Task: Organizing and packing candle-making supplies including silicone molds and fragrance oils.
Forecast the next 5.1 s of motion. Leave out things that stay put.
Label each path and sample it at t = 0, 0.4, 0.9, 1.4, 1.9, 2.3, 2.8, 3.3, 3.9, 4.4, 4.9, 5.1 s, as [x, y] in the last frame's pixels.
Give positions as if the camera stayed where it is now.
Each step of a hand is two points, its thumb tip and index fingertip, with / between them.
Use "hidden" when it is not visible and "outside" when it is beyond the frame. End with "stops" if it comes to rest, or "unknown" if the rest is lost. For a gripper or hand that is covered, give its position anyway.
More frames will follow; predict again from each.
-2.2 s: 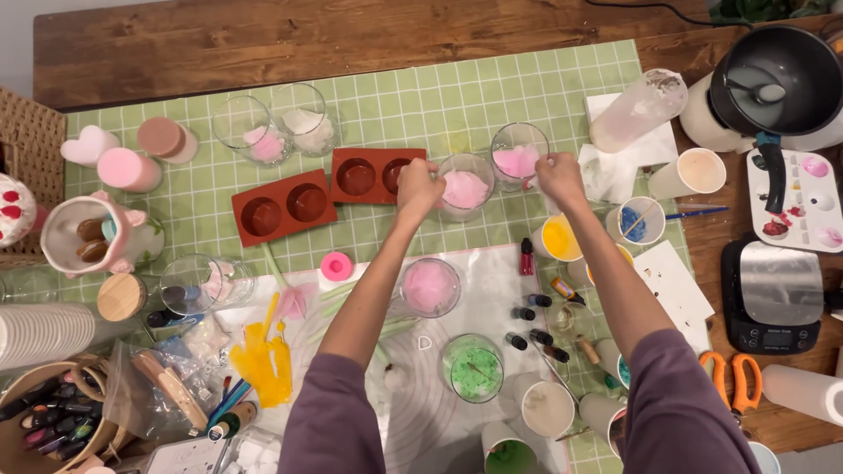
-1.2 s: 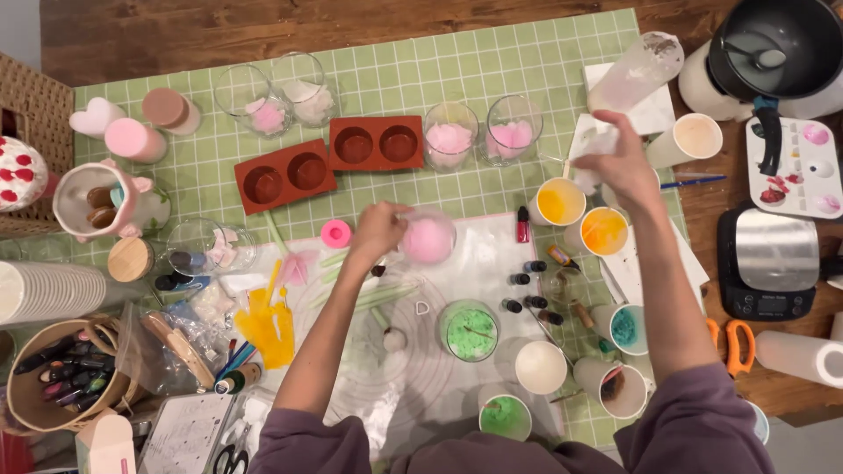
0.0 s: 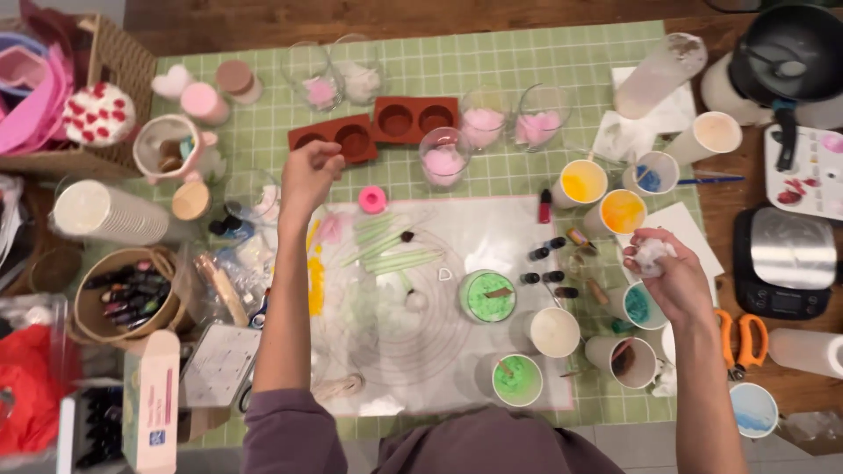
crumpled white tissue: [652, 255] [659, 400] stops
stained white tissue: [623, 138] [623, 138] [623, 138] [623, 138] [700, 95] [663, 104] [588, 158] [730, 98] [732, 225] [700, 207] [729, 268] [735, 275]
clear plastic pitcher: [660, 75] [660, 75] [644, 90] [641, 83] [651, 17] [637, 28] [616, 35] [645, 66] [663, 94] [649, 100] stops
paper cup with cream wax: [709, 136] [709, 136] [709, 136] [709, 136] [709, 136] [709, 136] [709, 136] [709, 136] [709, 136] [701, 158] [715, 219] [721, 221]
left hand: [338, 159]/[337, 151] [558, 94]/[552, 71] [648, 112]/[640, 25] [653, 79]/[613, 19] [662, 17]/outside [650, 29]/outside [633, 35]/outside [659, 78]/[645, 1] [686, 108]/[667, 43] [691, 94]/[689, 50] [667, 143]/[662, 127] [645, 161]/[644, 146]
right hand: [652, 246]/[638, 232] [796, 188]/[778, 179] [639, 175]/[628, 164] [613, 166]/[601, 161] [677, 113]/[690, 93] [645, 127]/[636, 99] [589, 174]/[572, 163] [705, 111]/[701, 104] [688, 198]/[675, 210] [688, 182]/[674, 196] [713, 237]/[697, 246] [717, 235]/[698, 254]

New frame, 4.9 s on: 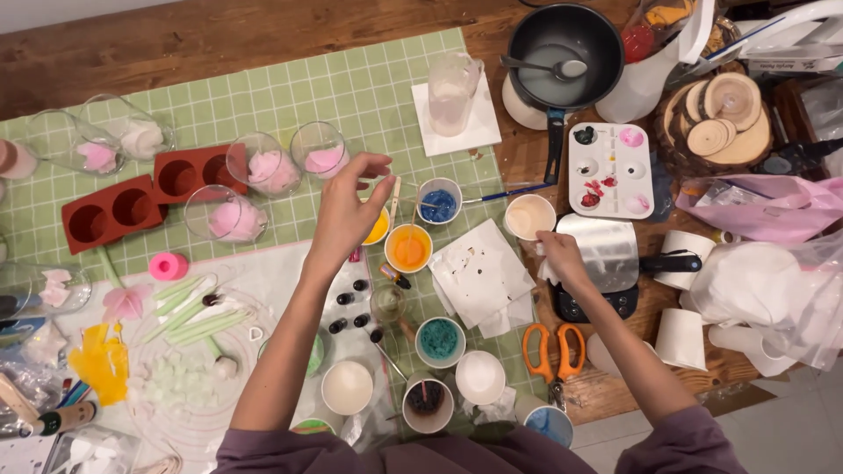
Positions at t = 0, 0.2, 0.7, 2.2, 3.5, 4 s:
paper cup with yellow wax: [375, 225] [375, 225] [375, 225] [342, 209] [376, 184] [395, 192]
thin wooden stirring stick: [405, 240] [405, 240] [405, 240] [412, 221] [429, 231] [425, 226]
left hand: [391, 179]/[387, 160] [373, 201]/[373, 183] [371, 261]/[346, 196] [358, 232]/[324, 175] [389, 207]/[363, 149] [408, 217]/[384, 157]
right hand: [543, 231]/[534, 240] [541, 230]/[534, 249] [459, 267]/[476, 200] [411, 184]/[413, 176] [475, 233]/[477, 239] [475, 213]/[474, 212]

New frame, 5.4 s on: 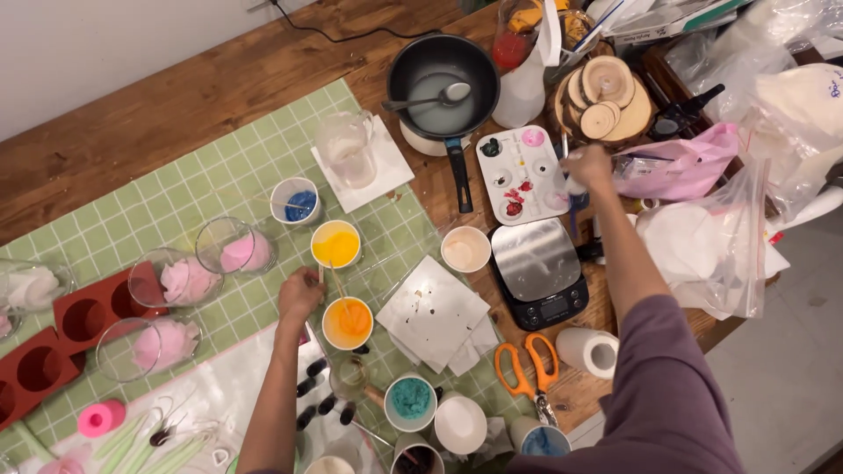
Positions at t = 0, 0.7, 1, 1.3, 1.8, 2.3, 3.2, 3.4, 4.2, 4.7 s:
stained white tissue: [572, 180] [618, 158] [719, 238] [800, 327] [803, 275] [794, 256] outside outside outside outside
blue paintbrush: [569, 184] [635, 134] [768, 219] outside outside outside outside outside outside outside
white paint palette: [522, 174] [592, 136] [738, 217] [824, 355] outside [839, 220] outside outside outside outside
paper cup with light blue wax: [541, 441] [541, 441] [541, 441] [541, 441] [546, 412] [551, 442] stops
digital kitchen scale: [539, 271] [539, 271] [539, 271] [539, 271] [539, 271] [539, 271] [529, 339] [550, 354] stops
slim dark bottle: [590, 249] [590, 249] [590, 249] [590, 249] [590, 249] [590, 249] [590, 249] [580, 304] [584, 242] [609, 228]
left hand: [323, 286]/[317, 279] [290, 302]/[282, 305] [319, 341]/[318, 335] [513, 467]/[501, 417] [536, 419]/[526, 366] [522, 317]/[508, 300] [579, 358]/[563, 294] [615, 342]/[597, 301] [637, 251]/[623, 241] [657, 270]/[645, 238]
right hand: [560, 164]/[572, 161] [606, 131]/[606, 130] [736, 197]/[742, 180] outside [824, 229]/[824, 213] [810, 209]/[804, 194] outside outside outside outside

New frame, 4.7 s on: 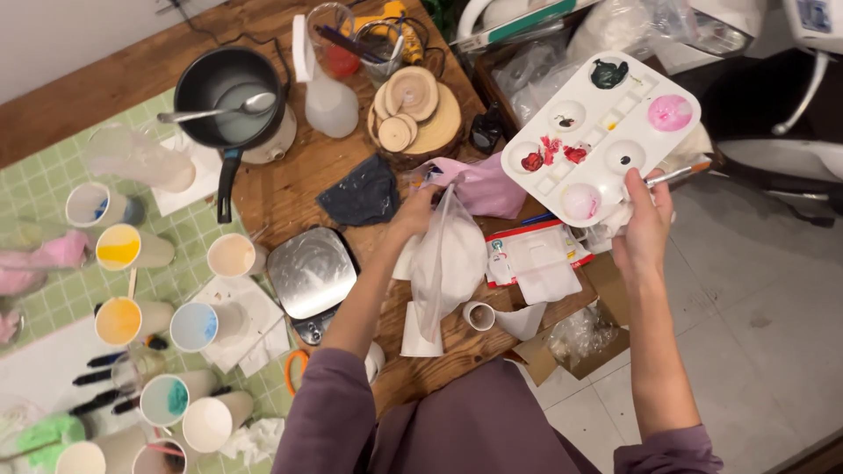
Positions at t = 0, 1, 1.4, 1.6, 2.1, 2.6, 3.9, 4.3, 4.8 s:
stained white tissue: [607, 230] [619, 221] [611, 227] [613, 233] [610, 223] [541, 196] [612, 216] [618, 203] [609, 167]
blue paintbrush: [639, 186] [634, 185] [626, 190] [631, 195] [623, 187] [546, 157] [631, 181] [635, 171] [617, 131]
white paint palette: [601, 137] [594, 138] [584, 142] [584, 149] [578, 142] [492, 116] [592, 127] [601, 112] [566, 86]
slim dark bottle: [429, 175] hidden hidden hidden hidden hidden [429, 198] stops
white paper cup: [407, 257] [407, 257] [407, 257] [407, 257] [403, 265] [282, 368] [237, 391] stops
white paper cup: [421, 329] [421, 329] [435, 330] [399, 297] [404, 261] [284, 364] [235, 391] stops
zip bag of white powder: [448, 261] [448, 261] [448, 261] [448, 261] [448, 261] [448, 261] [439, 261] [449, 240] [436, 244]
left hand: [452, 212]/[446, 182] [419, 316]/[425, 297] [418, 326]/[425, 316] [380, 288]/[383, 277] [380, 265]/[382, 255] [260, 357]/[264, 352] [428, 281]/[417, 241] [422, 258]/[411, 221] [361, 200]/[361, 188]
right hand: [634, 172]/[633, 164] [631, 169]/[627, 158] [624, 176]/[622, 168] [625, 181]/[621, 165] [619, 173]/[613, 155] [540, 144]/[533, 128] [629, 167]/[629, 162] [636, 153]/[636, 145] [615, 112]/[612, 100]

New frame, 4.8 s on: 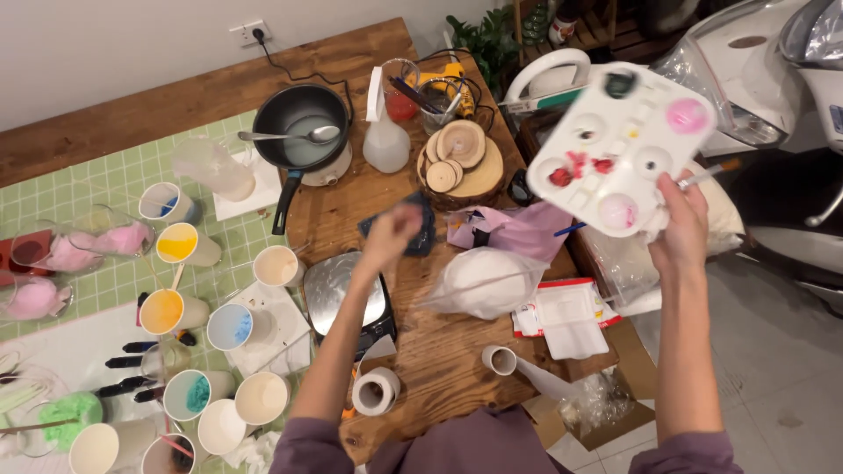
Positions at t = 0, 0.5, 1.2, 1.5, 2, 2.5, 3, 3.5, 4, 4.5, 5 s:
stained white tissue: [656, 221] [555, 126] [518, 145] [559, 137] [571, 132] [550, 147] [551, 129] [503, 122] [501, 111] [504, 112] [549, 135]
blue paintbrush: [665, 191] [563, 74] [502, 121] [541, 109] [554, 97] [537, 112] [536, 79] [473, 53] [457, 41] [461, 42] [434, 61]
white paint palette: [622, 147] [465, 86] [469, 117] [518, 96] [529, 93] [501, 127] [462, 150] [451, 126] [451, 126] [451, 126] [459, 135]
small round wood slice: [441, 176] [441, 176] [440, 159] [440, 155] [463, 159] hidden hidden hidden hidden hidden hidden
left hand: [418, 224]/[419, 214] [423, 98]/[426, 80] [426, 113]/[434, 113] [449, 158]/[427, 136] [460, 181]/[470, 154] [441, 153]/[443, 149] [421, 149]/[423, 143] [463, 157]/[460, 113] [450, 153]/[457, 139] [454, 156]/[461, 141] [424, 148]/[424, 141]
right hand: [665, 174]/[663, 164] [553, 85]/[541, 85] [500, 114]/[498, 124] [548, 109]/[547, 114] [560, 97]/[559, 103] [528, 121]/[532, 131] [544, 105]/[535, 110] [498, 86]/[498, 82] [487, 95]/[504, 75] [491, 97]/[507, 77] [541, 109]/[540, 107]

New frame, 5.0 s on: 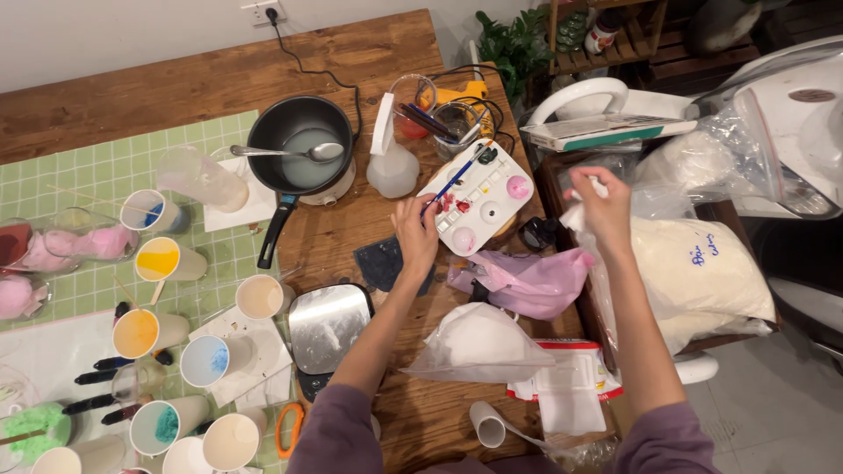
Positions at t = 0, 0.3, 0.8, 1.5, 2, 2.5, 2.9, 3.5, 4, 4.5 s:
stained white tissue: [581, 208] [590, 233] [544, 229] [545, 211] [505, 185] [411, 214] [378, 164] [366, 151] [476, 162] hidden
blue paintbrush: [454, 179] [469, 187] [481, 197] [446, 194] stops
white paint palette: [476, 195] [467, 190] [468, 190] [465, 186] [442, 184] stops
black spray bottle: [537, 233] [537, 233] [531, 220] [528, 204] [471, 187] [364, 193] [362, 206] [360, 207] [392, 188] [409, 157]
white trigger spray bottle: [391, 159] [391, 159] [391, 159] [391, 159] [391, 159] [391, 159] [391, 159] [359, 154] [465, 130] [547, 205]
left hand: [434, 205]/[434, 196] [445, 213]/[442, 206] [449, 218]/[444, 211] [453, 223]/[449, 214] [441, 212]/[420, 168] [369, 207]/[357, 191] [366, 220]/[358, 209] [363, 221]/[354, 212] [388, 197]/[381, 188] [387, 188]/[389, 173]
right hand: [575, 177]/[574, 173] [577, 209]/[575, 204] [525, 227]/[540, 216] [524, 206]/[543, 204] [478, 182]/[498, 176] [386, 197]/[390, 196] [354, 176]/[373, 126] [342, 148]/[357, 140] [462, 113]/[469, 99] [549, 193]/[552, 183]

